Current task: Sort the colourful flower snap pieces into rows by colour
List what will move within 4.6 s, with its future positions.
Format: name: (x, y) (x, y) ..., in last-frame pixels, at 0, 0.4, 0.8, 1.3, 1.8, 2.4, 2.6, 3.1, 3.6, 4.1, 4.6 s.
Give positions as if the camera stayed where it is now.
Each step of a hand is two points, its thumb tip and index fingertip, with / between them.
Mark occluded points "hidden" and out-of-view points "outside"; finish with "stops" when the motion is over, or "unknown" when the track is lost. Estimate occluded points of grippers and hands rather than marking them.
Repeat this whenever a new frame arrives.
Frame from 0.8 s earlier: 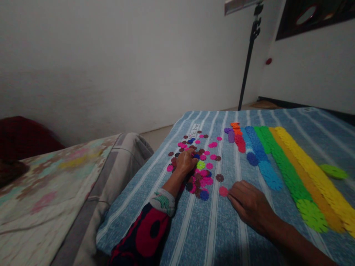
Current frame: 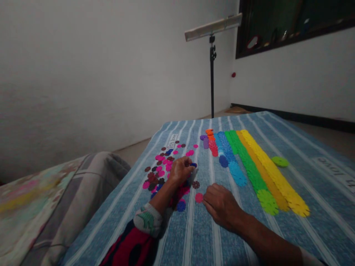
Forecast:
dark blue flower snap piece: (194, 165) (223, 161) (225, 164) (226, 169) stops
left hand: (193, 168)/(191, 166) (222, 166)/(221, 164) (223, 167)/(225, 164) (223, 168)/(223, 164) (176, 183)/(177, 186) (175, 183)/(177, 183) (178, 183)/(178, 183) (182, 183)/(185, 182) (189, 188)/(189, 187) (188, 189)/(188, 187) (189, 191)/(187, 188)
right hand: (204, 200)/(207, 206) (215, 199)/(216, 205) (217, 201)/(219, 208) (218, 202)/(220, 208) (218, 203)/(222, 211) stops

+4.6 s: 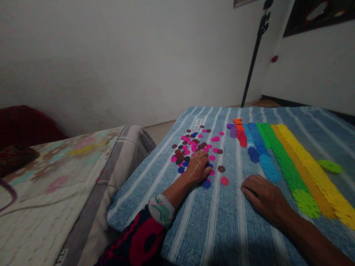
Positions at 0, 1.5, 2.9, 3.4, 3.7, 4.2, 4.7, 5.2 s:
dark blue flower snap piece: (207, 184) (199, 170) (183, 171) (185, 169) (201, 162) (253, 153) (252, 154) (256, 160)
left hand: (211, 170)/(210, 167) (198, 173)/(193, 173) (183, 175)/(180, 173) (185, 171)/(185, 173) (199, 164)/(201, 166) (250, 156)/(254, 157) (249, 158)/(252, 154) (245, 158)/(246, 155)

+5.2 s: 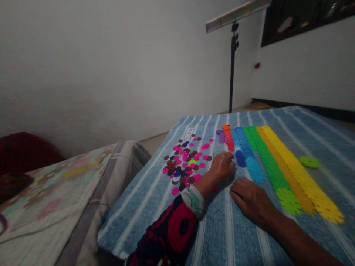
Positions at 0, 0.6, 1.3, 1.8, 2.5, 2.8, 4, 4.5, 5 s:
dark blue flower snap piece: (177, 174) hidden hidden (176, 169) (175, 177) (174, 177) (238, 159) (242, 163) (241, 166)
left hand: (233, 164)/(234, 160) (184, 177)/(189, 177) (183, 176)/(184, 176) (178, 169)/(172, 170) (176, 180)/(175, 180) (176, 181)/(170, 180) (236, 161)/(237, 161) (240, 164)/(242, 164) (212, 160)/(215, 161)

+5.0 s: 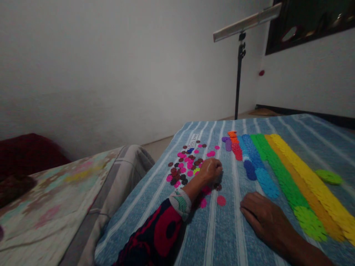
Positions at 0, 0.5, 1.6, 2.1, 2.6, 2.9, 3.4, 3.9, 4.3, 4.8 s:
left hand: (220, 169)/(222, 170) (195, 164)/(195, 164) (191, 152)/(189, 150) (189, 149)/(189, 148) (191, 151)/(192, 150) (190, 153)/(192, 151) (190, 154)/(192, 152) (184, 156)/(192, 152) (186, 155)/(191, 153) (189, 155)/(191, 152)

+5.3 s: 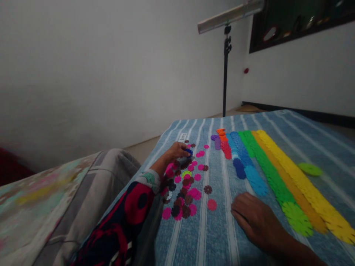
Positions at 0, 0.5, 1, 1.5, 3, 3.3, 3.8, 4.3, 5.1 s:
dark blue flower snap piece: (189, 152) (236, 174) (242, 174) (243, 182) stops
left hand: (189, 156)/(190, 153) (235, 180)/(236, 176) (238, 176)/(238, 172) (236, 181)/(236, 174) (171, 163)/(169, 165) (167, 163)/(166, 165) (164, 164)/(164, 165) (162, 165)/(162, 167) (162, 169)/(164, 170)
right hand: (235, 209)/(237, 220) (230, 213)/(234, 220) (230, 211)/(232, 214) (231, 211)/(231, 213) unknown

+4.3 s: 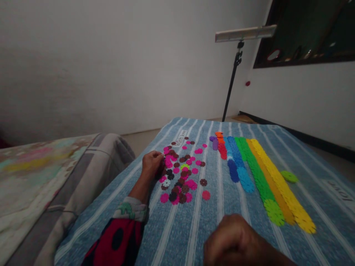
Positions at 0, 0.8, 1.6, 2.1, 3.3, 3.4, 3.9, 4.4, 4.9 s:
left hand: (163, 155)/(163, 157) (161, 159)/(163, 161) (170, 165)/(167, 165) (169, 162)/(168, 164) (166, 160)/(166, 164) (165, 159)/(165, 164) (167, 165)/(165, 169) (179, 166)/(180, 167) (185, 166)/(183, 166)
right hand: (213, 254)/outside (217, 206)/(221, 218) (215, 204)/(219, 215) (213, 206)/(217, 215) (213, 209)/(219, 222) (213, 209)/(219, 222) (214, 210)/(219, 222) (213, 208)/(218, 219) (213, 204)/(216, 210)

